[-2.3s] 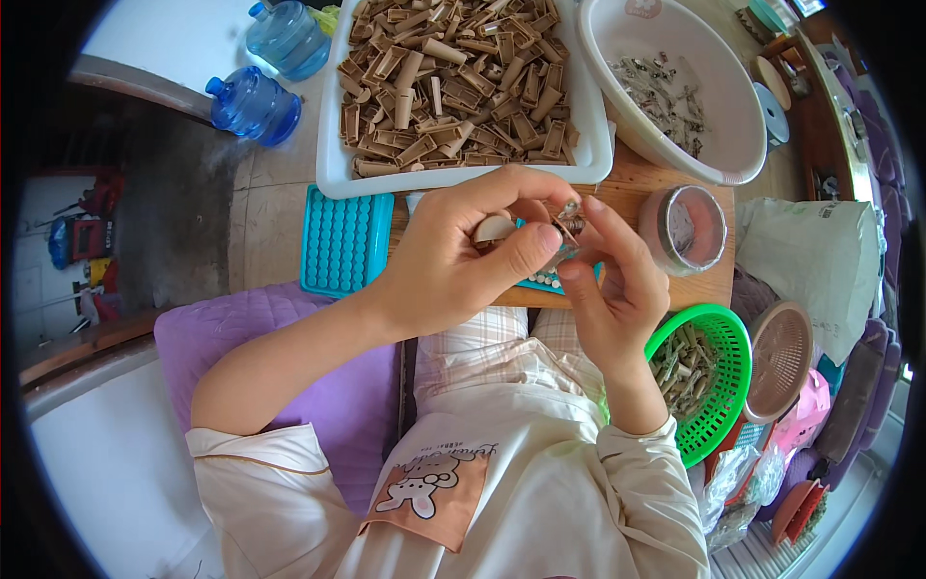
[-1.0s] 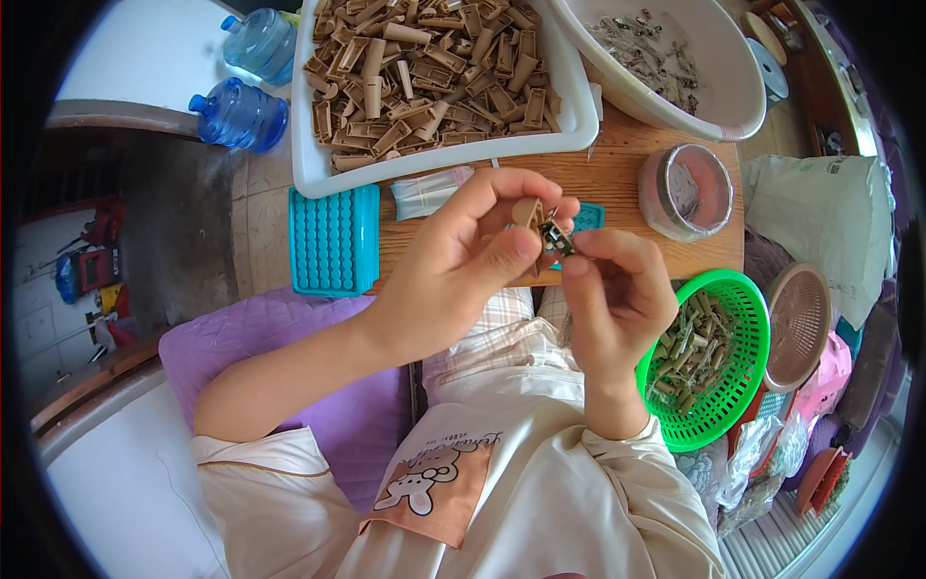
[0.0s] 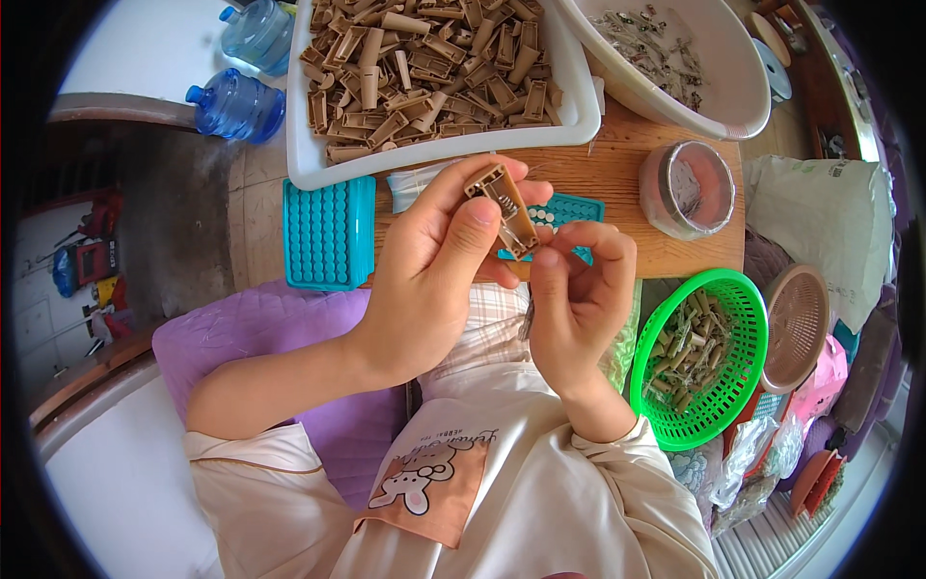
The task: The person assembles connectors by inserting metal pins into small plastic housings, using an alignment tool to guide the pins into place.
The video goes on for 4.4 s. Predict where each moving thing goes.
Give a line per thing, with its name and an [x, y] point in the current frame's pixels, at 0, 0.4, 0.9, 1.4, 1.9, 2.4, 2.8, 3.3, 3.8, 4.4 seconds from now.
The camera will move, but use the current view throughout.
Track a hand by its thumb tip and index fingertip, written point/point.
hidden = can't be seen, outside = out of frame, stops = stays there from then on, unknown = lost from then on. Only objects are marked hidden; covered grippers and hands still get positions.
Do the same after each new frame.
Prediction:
tan plastic half-shell housing: [503, 210] [511, 206] [520, 212] [511, 208] [519, 245] [528, 252] [514, 255] [521, 260] [529, 263] [521, 238]
small circuit module with bundled light wire: [505, 204] [509, 201] [522, 224] hidden hidden hidden hidden hidden hidden hidden
left hand: [488, 193]/[519, 170] [481, 171]/[531, 165] [521, 236]/[541, 206] [515, 223]/[528, 202] [521, 231]/[535, 219] [533, 246]/[543, 232] [526, 255]/[541, 242] [524, 265]/[541, 255] [522, 277]/[536, 254] [514, 250]/[536, 237]
right hand: [538, 251]/[561, 234] [533, 251]/[561, 209] [512, 252]/[533, 211] [509, 239]/[502, 208] [562, 234]/[563, 224] [556, 231]/[555, 222] [545, 262]/[549, 254] [561, 239]/[563, 221] [546, 271]/[556, 263] [555, 259]/[556, 243]

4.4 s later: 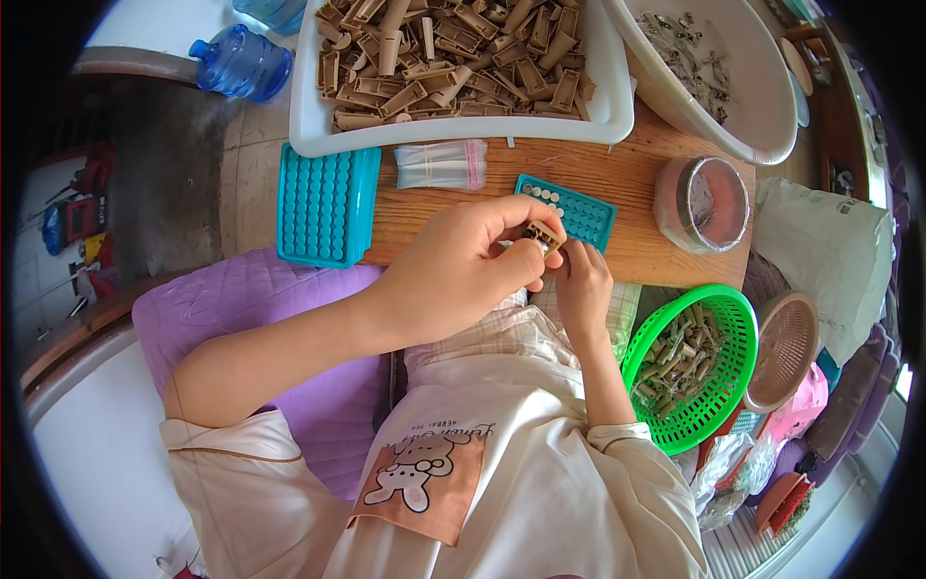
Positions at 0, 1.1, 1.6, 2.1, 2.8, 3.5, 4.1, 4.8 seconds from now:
tan plastic half-shell housing: [541, 236] [549, 283] [548, 233] [528, 177] [518, 166] [565, 182] [574, 204] [553, 171]
tan plastic half-shell housing: hidden hidden hidden [589, 169] [543, 175] [596, 188] [605, 213] [603, 222]
left hand: [534, 249]/[557, 237] [535, 299]/[551, 273] [546, 251]/[566, 233] [522, 176]/[541, 130] [547, 220]/[541, 136] [573, 236]/[580, 143] [581, 263]/[590, 171] [562, 224]/[568, 150]
right hand: [560, 254]/[563, 238] [563, 264]/[563, 212] [550, 65]/[537, 58] [601, 190]/[586, 145] [536, 214]/[542, 182] [573, 238]/[586, 201] [594, 267]/[602, 230] [611, 260]/[620, 229]

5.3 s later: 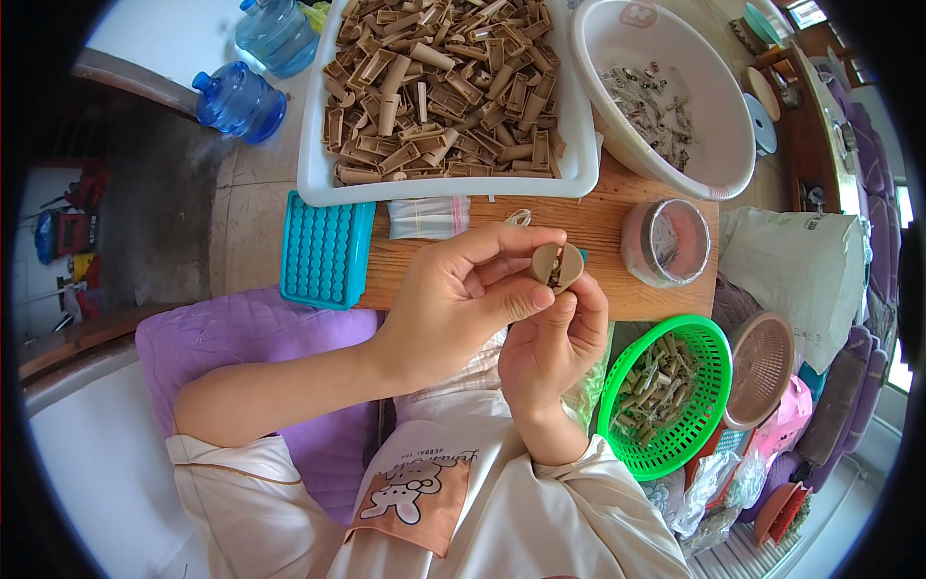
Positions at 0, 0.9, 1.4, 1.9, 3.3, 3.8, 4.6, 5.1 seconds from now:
tan plastic half-shell housing: [546, 263] [520, 268] [523, 267] [540, 261] [533, 382] [537, 345] [541, 289] [531, 314]
tan plastic half-shell housing: [570, 266] [530, 273] [534, 269] [548, 263] [536, 387] [541, 350] [547, 294] [538, 312]
small circuit module with bundled light wire: hidden hidden hidden [473, 311] [570, 279] [581, 231] hidden hidden
left hand: [547, 302]/[554, 236] [553, 303]/[533, 251] [521, 220]/[527, 186] [535, 252]/[528, 225] [560, 427]/[585, 348] [558, 372]/[557, 261] [549, 298]/[548, 297] [538, 331]/[535, 325]
right hand: [565, 303]/[569, 273] [460, 297]/[464, 290] [560, 280]/[495, 297] [580, 270]/[522, 305] [494, 379]/[497, 360] [573, 324]/[544, 283] [678, 233]/[675, 225] [670, 229]/[668, 217]

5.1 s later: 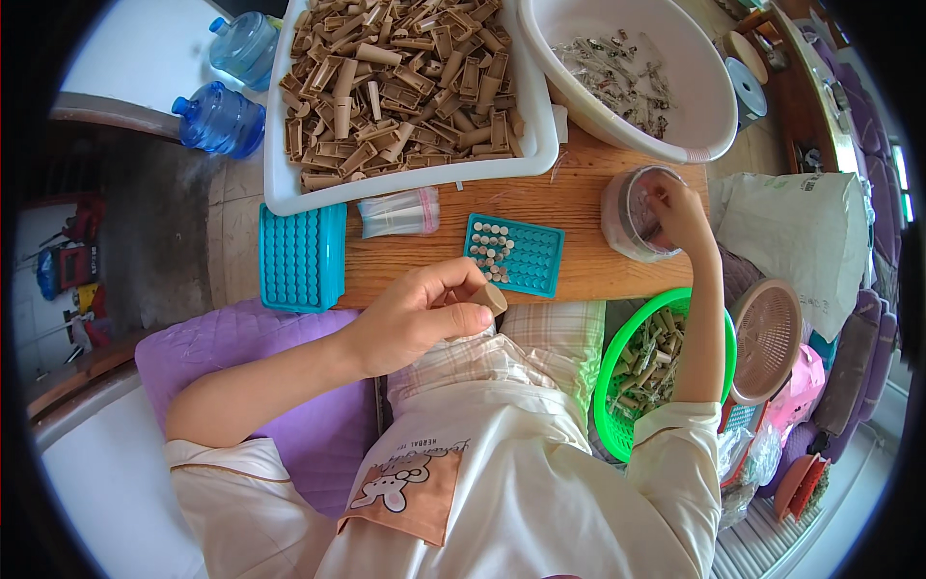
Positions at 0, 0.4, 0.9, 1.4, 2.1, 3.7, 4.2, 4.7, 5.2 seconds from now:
tan plastic half-shell housing: [495, 298] [509, 302] [502, 318] [504, 315] hidden hidden hidden hidden hidden
small circuit module with bundled light wire: hidden hidden hidden hidden hidden [504, 323] [504, 358] [512, 348] [522, 317]
left hand: [493, 318]/[496, 312] [507, 333]/[509, 308] [506, 322]/[518, 321] [505, 305]/[514, 319] [479, 235]/[479, 213] [502, 345]/[492, 305] [503, 377]/[492, 349] [509, 358]/[499, 336] [446, 299]/[491, 281]
right hand: [654, 200]/[651, 188] [626, 234]/[628, 234] [531, 313]/[540, 311] [528, 300]/[538, 295] [640, 348]/[640, 334] [530, 304]/[537, 293] [510, 361]/[506, 332] [525, 355]/[523, 332] [525, 328]/[536, 307]

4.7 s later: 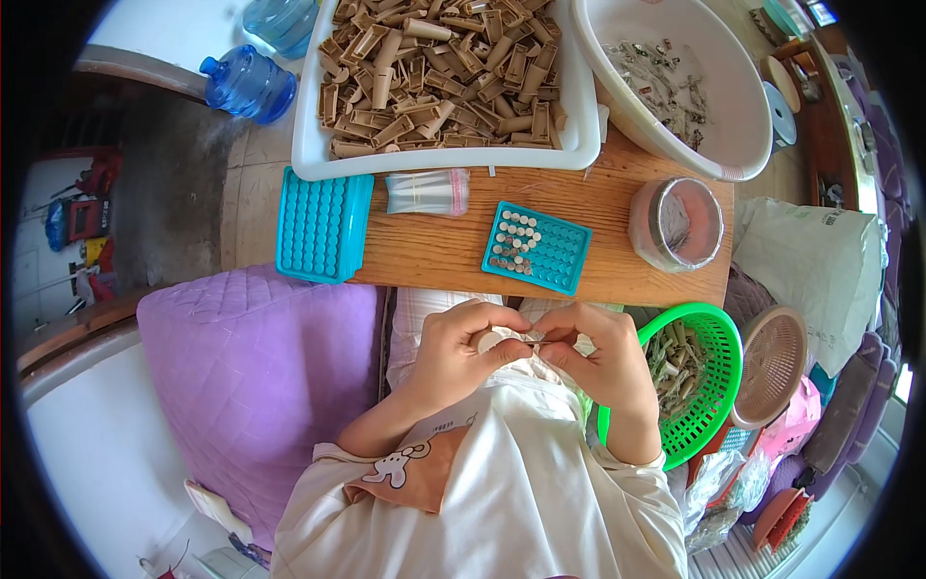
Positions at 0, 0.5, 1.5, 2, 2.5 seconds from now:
tan plastic half-shell housing: hidden [496, 302] [514, 307] [525, 309] [523, 305]
small circuit module with bundled light wire: [532, 342] [546, 311] [525, 313] [522, 305] [522, 302]
left hand: [528, 352]/[520, 328] [473, 283]/[518, 271] [524, 326]/[526, 286] [520, 311]/[527, 278] [510, 299]/[524, 276]
right hand: [544, 350]/[546, 326] [548, 322]/[561, 302] [533, 327]/[539, 314] [543, 326]/[551, 304] [540, 329]/[545, 294]

